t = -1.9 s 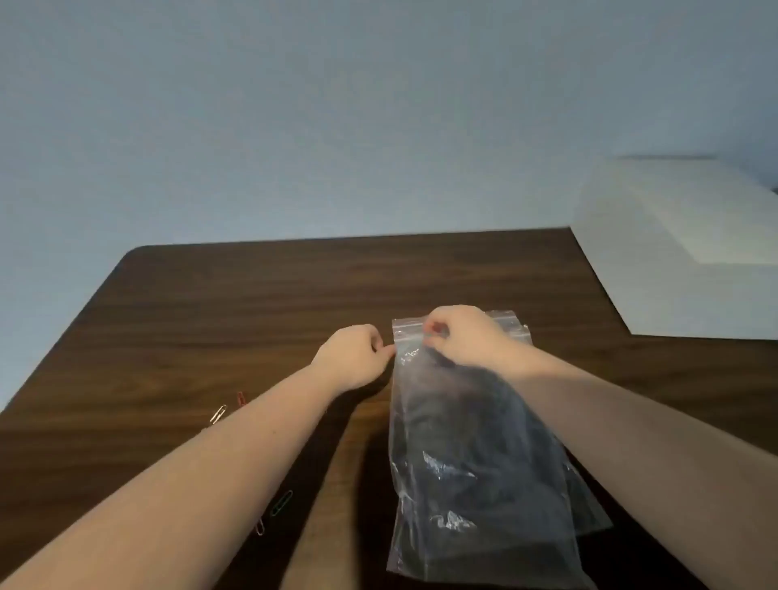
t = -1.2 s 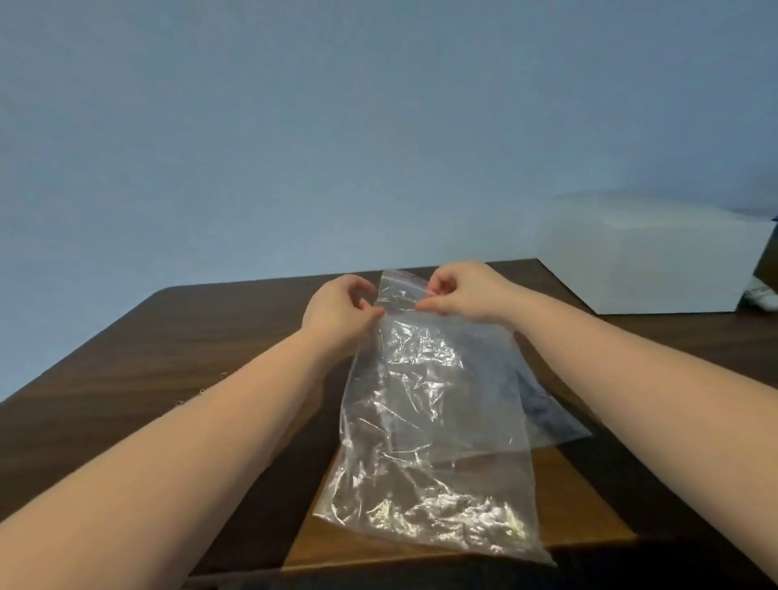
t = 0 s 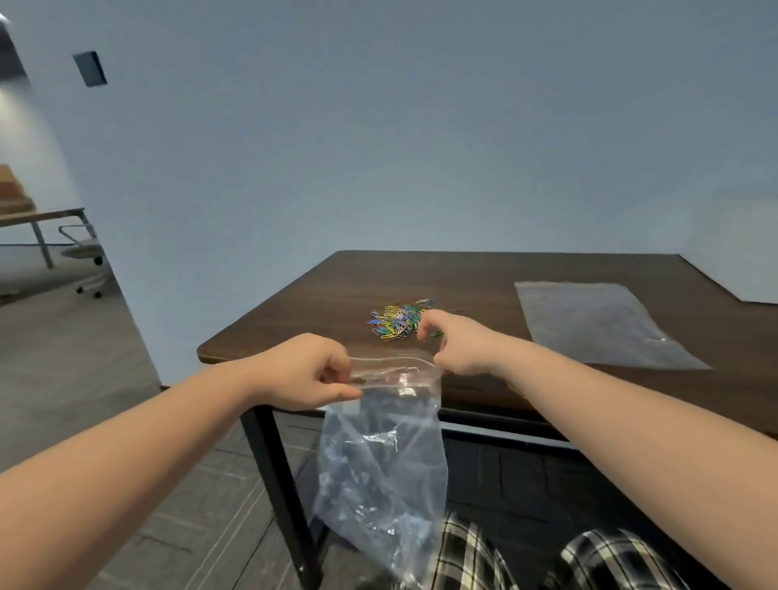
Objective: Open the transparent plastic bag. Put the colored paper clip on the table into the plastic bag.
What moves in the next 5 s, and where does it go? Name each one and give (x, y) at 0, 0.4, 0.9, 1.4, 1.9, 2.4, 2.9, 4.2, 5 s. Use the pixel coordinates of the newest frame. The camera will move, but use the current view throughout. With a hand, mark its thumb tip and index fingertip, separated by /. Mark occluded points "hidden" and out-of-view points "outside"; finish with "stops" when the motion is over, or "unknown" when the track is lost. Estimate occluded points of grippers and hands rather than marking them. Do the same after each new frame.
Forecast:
clear zip plastic bag: (383, 456) (366, 460) (341, 507) (364, 479) (366, 468) (374, 463) (369, 472) (357, 472) (355, 468)
pile of colored paper clips: (399, 320) (399, 320) (399, 320) (399, 320) (396, 323) (389, 335) (386, 344) (365, 362) (375, 351)
left hand: (361, 392)/(337, 393) (300, 430)/(295, 444) (322, 456)/(296, 465) (346, 458)/(342, 455) (353, 438)/(349, 436) (360, 439)/(355, 439) (354, 446)/(356, 446) (344, 435)/(348, 435) (347, 423)/(350, 421)
right hand: (441, 358)/(421, 340) (408, 384)/(408, 399) (394, 453)/(413, 434) (378, 338)/(388, 358) (401, 301)/(406, 303) (386, 302)/(384, 325) (380, 300)/(373, 325) (354, 313)/(353, 354) (378, 300)/(364, 334)

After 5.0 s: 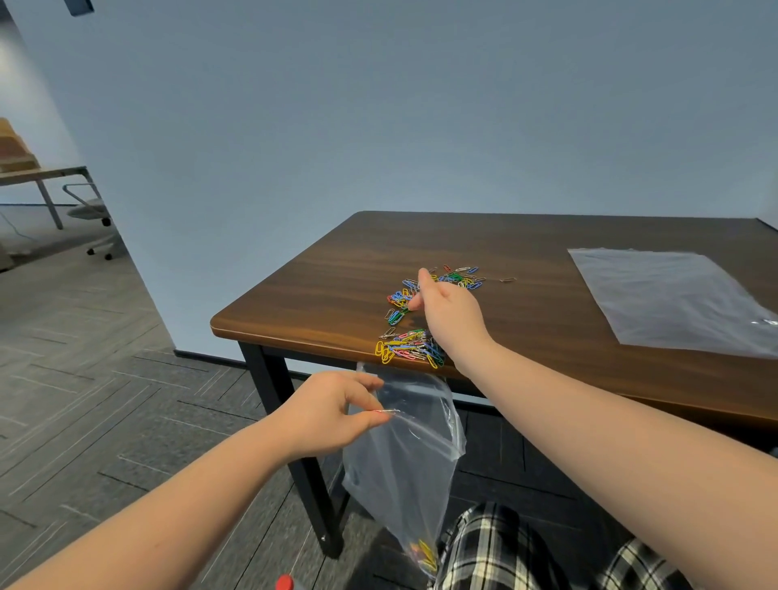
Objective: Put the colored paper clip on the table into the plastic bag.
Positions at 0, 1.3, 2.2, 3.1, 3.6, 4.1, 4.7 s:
clear zip plastic bag: (401, 468) (384, 466) (374, 462) (374, 444) (374, 454) stops
pile of colored paper clips: (411, 326) (395, 338) (394, 334) (397, 326) (391, 335) stops
left hand: (391, 415)/(393, 412) (382, 416)/(386, 416) (373, 411)/(375, 412) (371, 400)/(372, 406) stops
right hand: (425, 268)/(406, 308) (412, 275)/(379, 322) (390, 255)/(366, 296) (386, 257)/(378, 289) (377, 267)/(370, 307) (380, 273)/(371, 317) (405, 261)/(387, 303)

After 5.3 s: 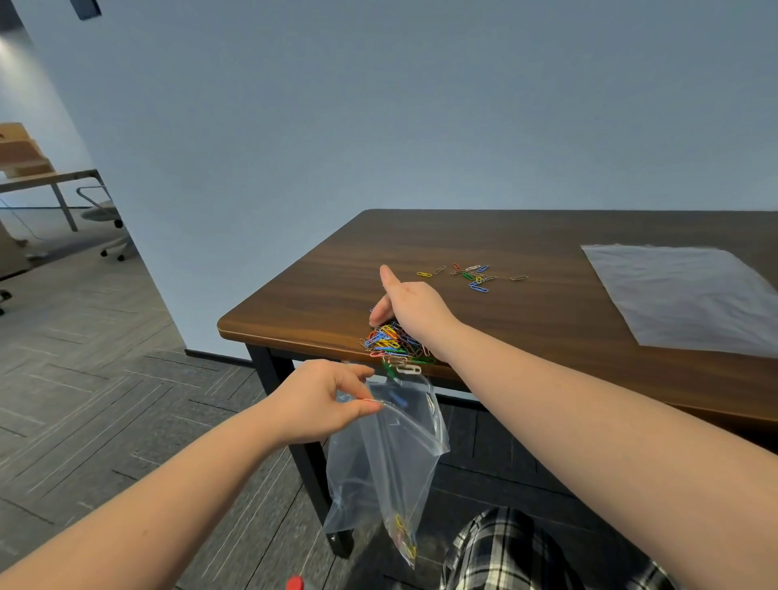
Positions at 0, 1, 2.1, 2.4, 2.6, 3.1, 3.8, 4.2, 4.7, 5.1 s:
clear zip plastic bag: (387, 465) (381, 473) (377, 469) (372, 475) (371, 472) (376, 453) (374, 432) (380, 437) (395, 445) (383, 449)
pile of colored paper clips: (395, 343) (383, 353) (382, 360) (389, 546) (385, 555) (395, 517) (390, 479) (394, 486) (412, 501) (398, 505)
left hand: (382, 405)/(381, 410) (377, 407)/(379, 411) (378, 403)/(378, 408) (373, 404)/(378, 409) (373, 401)/(380, 402) (378, 398)/(381, 406) (375, 394)/(381, 399) (382, 397)/(386, 401) (395, 397)/(398, 400) (384, 401)/(387, 405)
right hand: (386, 266)/(369, 323) (382, 272)/(364, 335) (373, 278)/(347, 332) (367, 282)/(342, 341) (380, 271)/(355, 328) (505, 247)/(515, 255) (396, 234)/(392, 273) (367, 255)/(363, 296) (440, 245)/(414, 280) (389, 258)/(382, 301)

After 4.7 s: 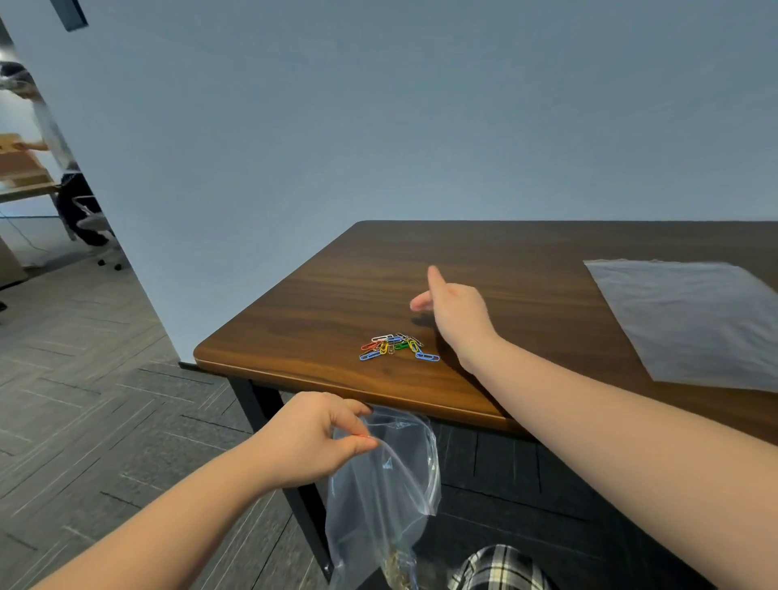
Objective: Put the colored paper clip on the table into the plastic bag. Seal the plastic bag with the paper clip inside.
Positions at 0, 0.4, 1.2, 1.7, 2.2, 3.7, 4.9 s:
clear zip plastic bag: (381, 499) (367, 503) (355, 503) (358, 516) (363, 534) (439, 265) (545, 218)
pile of colored paper clips: (399, 568) (383, 573) (368, 575) outside outside (484, 378) (576, 307)
left hand: (381, 442)/(385, 444) (369, 446)/(373, 450) (363, 449)/(356, 454) (364, 456)/(357, 458) (366, 462)/(360, 462) (456, 79)/(419, 95) (481, 95)/(479, 104)
right hand: (433, 267)/(405, 304) (377, 281)/(371, 326) (343, 305)/(339, 371) (344, 313)/(333, 386) (355, 319)/(334, 393) (520, 72)/(525, 94) (620, 82)/(609, 74)

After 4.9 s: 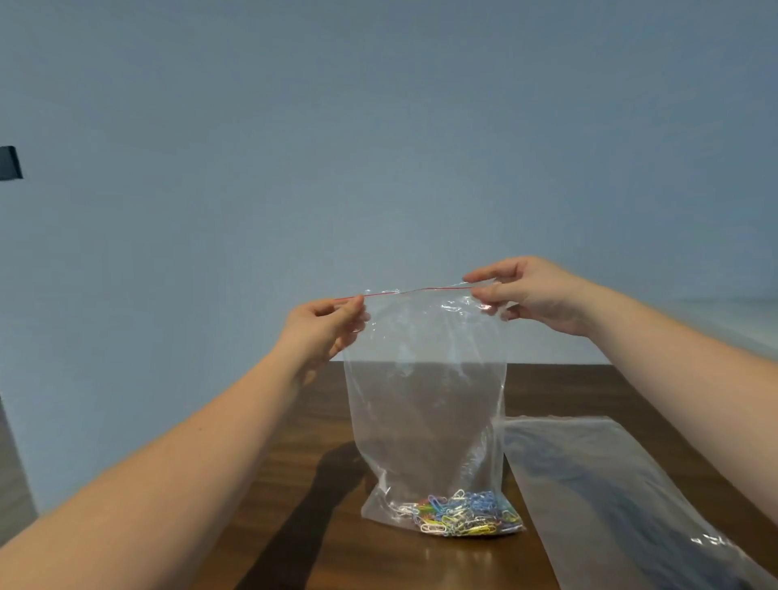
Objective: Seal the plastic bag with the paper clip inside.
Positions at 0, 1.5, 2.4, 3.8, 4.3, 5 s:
clear zip plastic bag: (428, 411) (446, 415) (438, 414) (395, 406) (405, 404) (423, 402)
pile of colored paper clips: (462, 513) (456, 515) (456, 513) (413, 505) (429, 502) (439, 505)
left hand: (363, 300)/(363, 305) (386, 299)/(393, 303) (374, 293)/(377, 300) (451, 294)/(448, 288) (462, 286)/(455, 296) (352, 300)/(345, 312)
right hand: (473, 297)/(465, 288) (389, 309)/(397, 310) (379, 305)/(387, 305) (451, 292)/(455, 310) (457, 284)/(461, 304) (494, 291)/(499, 312)

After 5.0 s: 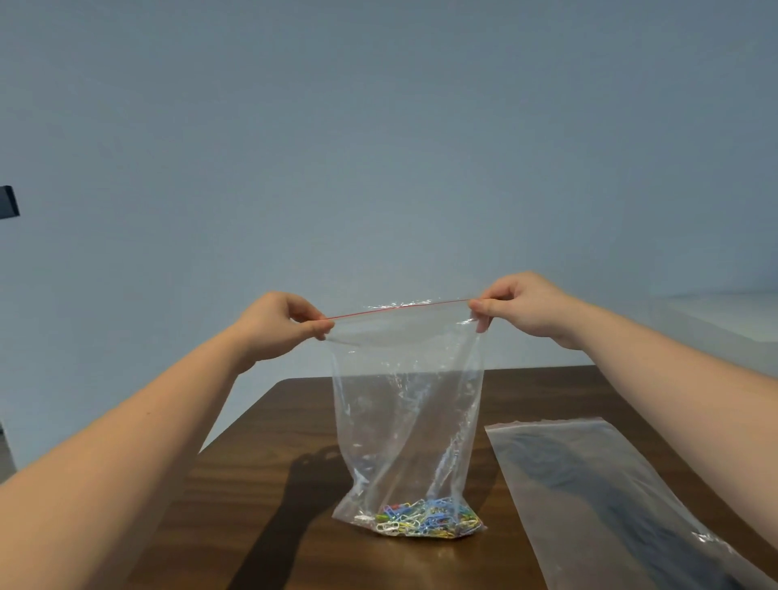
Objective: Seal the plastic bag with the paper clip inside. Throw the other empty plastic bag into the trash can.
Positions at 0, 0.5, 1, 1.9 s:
clear zip plastic bag: (407, 416) (437, 415) (434, 415) (403, 444)
clear empty plastic bag: (602, 511) (602, 511) (602, 511) (588, 494)
pile of colored paper clips: (425, 518) (464, 513) (463, 511) (410, 481)
left hand: (333, 319)/(328, 331) (366, 369)/(362, 361) (390, 398)/(383, 417) (408, 401)/(400, 405)
right hand: (470, 302)/(476, 323) (481, 299)/(482, 321) (471, 424)/(474, 439) (533, 484)/(549, 485)

